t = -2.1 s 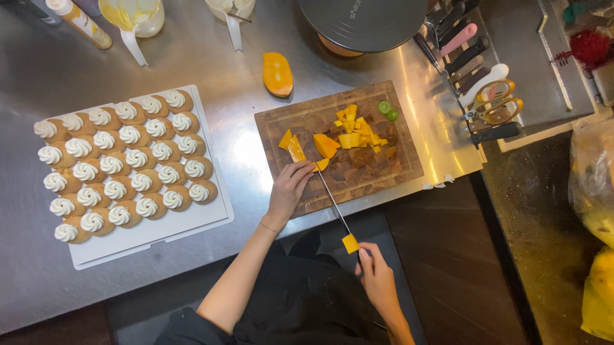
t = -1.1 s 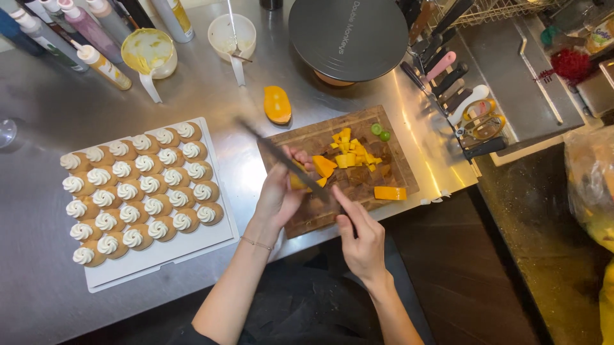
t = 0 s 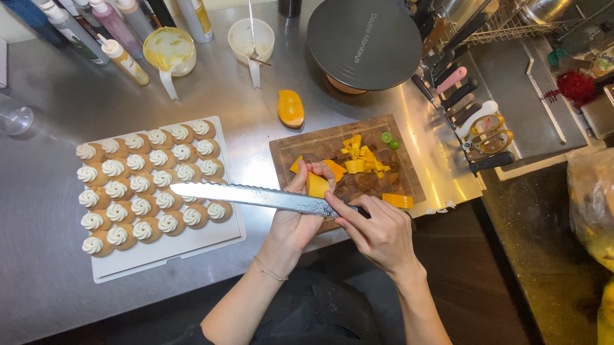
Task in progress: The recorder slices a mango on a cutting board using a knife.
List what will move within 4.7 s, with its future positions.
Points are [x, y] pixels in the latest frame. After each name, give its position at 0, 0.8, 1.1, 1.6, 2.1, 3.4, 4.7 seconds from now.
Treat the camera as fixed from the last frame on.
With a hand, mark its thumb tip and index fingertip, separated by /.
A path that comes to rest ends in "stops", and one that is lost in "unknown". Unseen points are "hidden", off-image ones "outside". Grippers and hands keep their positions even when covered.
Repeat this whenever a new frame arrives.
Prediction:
serrated knife with black handle: [273, 199] [273, 188] [273, 178] [281, 163] hidden [333, 233] [298, 169]
narrow mango slice: [318, 186] [323, 196] [329, 206] [336, 207] [341, 225] [347, 263] [384, 187]
left hand: [299, 162]/[308, 167] [261, 151]/[306, 177] [259, 153]/[310, 186] [279, 155]/[321, 194] [319, 220]/[319, 205] [304, 200]/[300, 187] [302, 146]/[318, 159]
right hand: [336, 220]/[327, 195] [341, 218]/[338, 191] [346, 214]/[344, 190] [348, 209]/[347, 187] [353, 228]/[350, 215] [360, 268]/[351, 263] [344, 207]/[342, 183]

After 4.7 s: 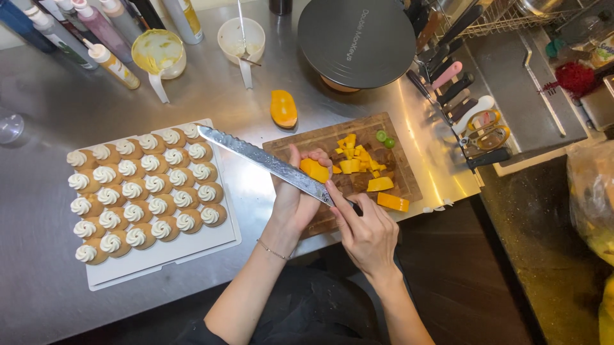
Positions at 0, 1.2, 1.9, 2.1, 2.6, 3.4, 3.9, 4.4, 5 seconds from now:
serrated knife with black handle: [283, 171] [259, 186] [265, 178] [265, 181] [281, 210] [318, 219] [329, 216] [326, 225] [423, 212]
rectangular mango piece with skin: [392, 202] [392, 202] [392, 202] [392, 202] [392, 202] [392, 202] [392, 202] [392, 202] [408, 207]
large mango wedge: [315, 171] [312, 205] [317, 203] [316, 209] [312, 252] [328, 244] [335, 241] [333, 248] [429, 222]
small mango piece with skin: hidden hidden hidden hidden [299, 237] [268, 197] [305, 186] [309, 187] [302, 185]
left hand: [288, 146]/[305, 159] [257, 155]/[309, 190] [296, 188]/[322, 177] [298, 193]/[322, 185] [286, 227]/[309, 225] [273, 200]/[267, 190] [304, 194]/[298, 179] [302, 196]/[301, 186] [397, 212]/[402, 195]
right hand: [331, 208]/[328, 183] [337, 221]/[328, 194] [337, 214]/[332, 186] [341, 217]/[333, 190] [325, 252]/[323, 236] [342, 251]/[339, 242] [348, 254]/[346, 245] [346, 260]/[344, 252] [431, 241]/[420, 231]

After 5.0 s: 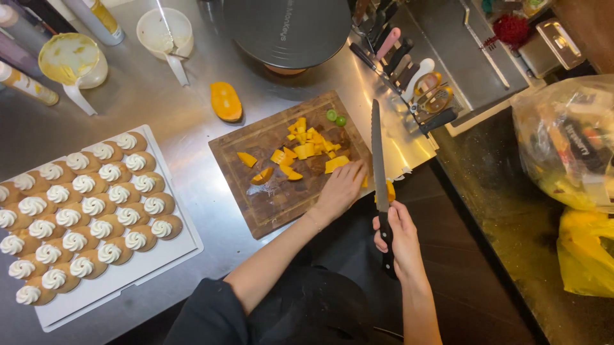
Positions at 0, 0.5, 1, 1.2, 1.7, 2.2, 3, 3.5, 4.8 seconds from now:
serrated knife with black handle: [381, 182] [337, 153] [463, 130] [531, 155] outside [402, 127] [347, 117] [257, 97] [237, 138]
rectangular mango piece with skin: [365, 180] [327, 170] [414, 183] [535, 204] outside hidden hidden hidden hidden
large mango wedge: [390, 190] [337, 168] stops
small mango piece with skin: [262, 175] [262, 175] [262, 175] [262, 175] [262, 175] [262, 175] [269, 155] [274, 138] [286, 146]
left hand: [358, 186]/[360, 169] [325, 152]/[328, 153] [399, 161]/[414, 172] [530, 183]/[549, 199] outside [267, 149]/[266, 143] [303, 147]/[292, 133] [254, 117]/[273, 112] [235, 125]/[272, 129]
right hand: [391, 209]/[381, 201] [358, 173]/[347, 177] [466, 192]/[456, 188] [567, 239]/[589, 231] outside [428, 162]/[418, 146] [360, 158]/[357, 145] [327, 155]/[314, 136] [306, 165]/[296, 139]

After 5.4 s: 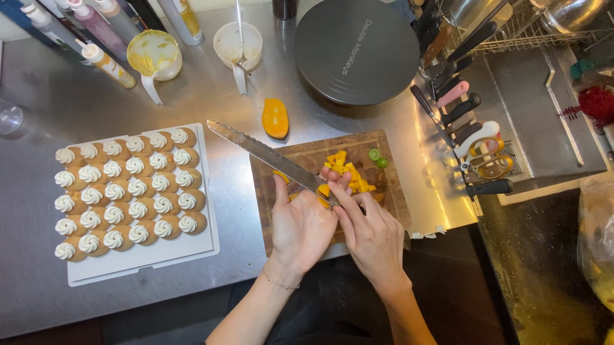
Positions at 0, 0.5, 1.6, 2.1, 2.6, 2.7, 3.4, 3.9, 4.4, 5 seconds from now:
serrated knife with black handle: [283, 166] [335, 166] outside [589, 231] [374, 161] [377, 163] [371, 161] [325, 151] [277, 159] [278, 172]
small pointed mango wedge: [281, 176] [281, 176] [281, 176] [281, 176] [281, 176] [281, 176] [286, 181] [284, 178] [301, 178] [329, 181]
left hand: [274, 172]/[324, 171] [236, 212]/[251, 199] outside [486, 238]/[490, 235] [312, 192]/[304, 182] [317, 181]/[311, 172] [290, 179]/[283, 176] [279, 163]/[287, 162] [273, 154]/[311, 158] [265, 144]/[340, 158]
right hand: [335, 209]/[334, 185] [360, 202]/[343, 178] outside [547, 262]/[544, 249] [373, 211]/[371, 200] [374, 214]/[373, 204] [370, 214]/[367, 203] [350, 212]/[341, 196] [334, 217]/[322, 195] [344, 219]/[336, 194]

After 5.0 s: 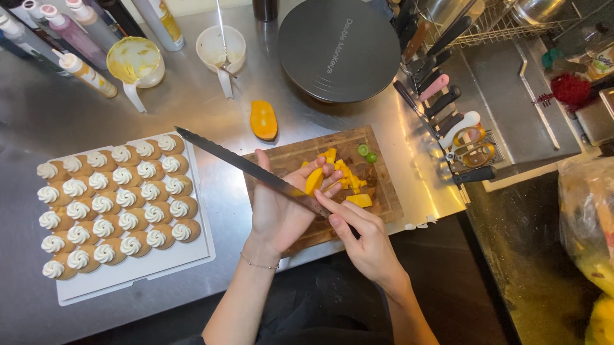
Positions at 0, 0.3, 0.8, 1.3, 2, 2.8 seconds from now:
serrated knife with black handle: [264, 176] [267, 169] [275, 163] [273, 155] [299, 205] [290, 229]
left hand: [250, 150]/[323, 159] [258, 151]/[323, 159] [261, 159]/[321, 161] [259, 177]/[294, 169] [272, 215]/[262, 203] [266, 213]/[262, 207]
right hand: [330, 217]/[321, 193] [331, 213]/[325, 189] [332, 209]/[330, 182] [312, 197]/[310, 176] [323, 237]/[322, 237] [312, 255]/[321, 266]

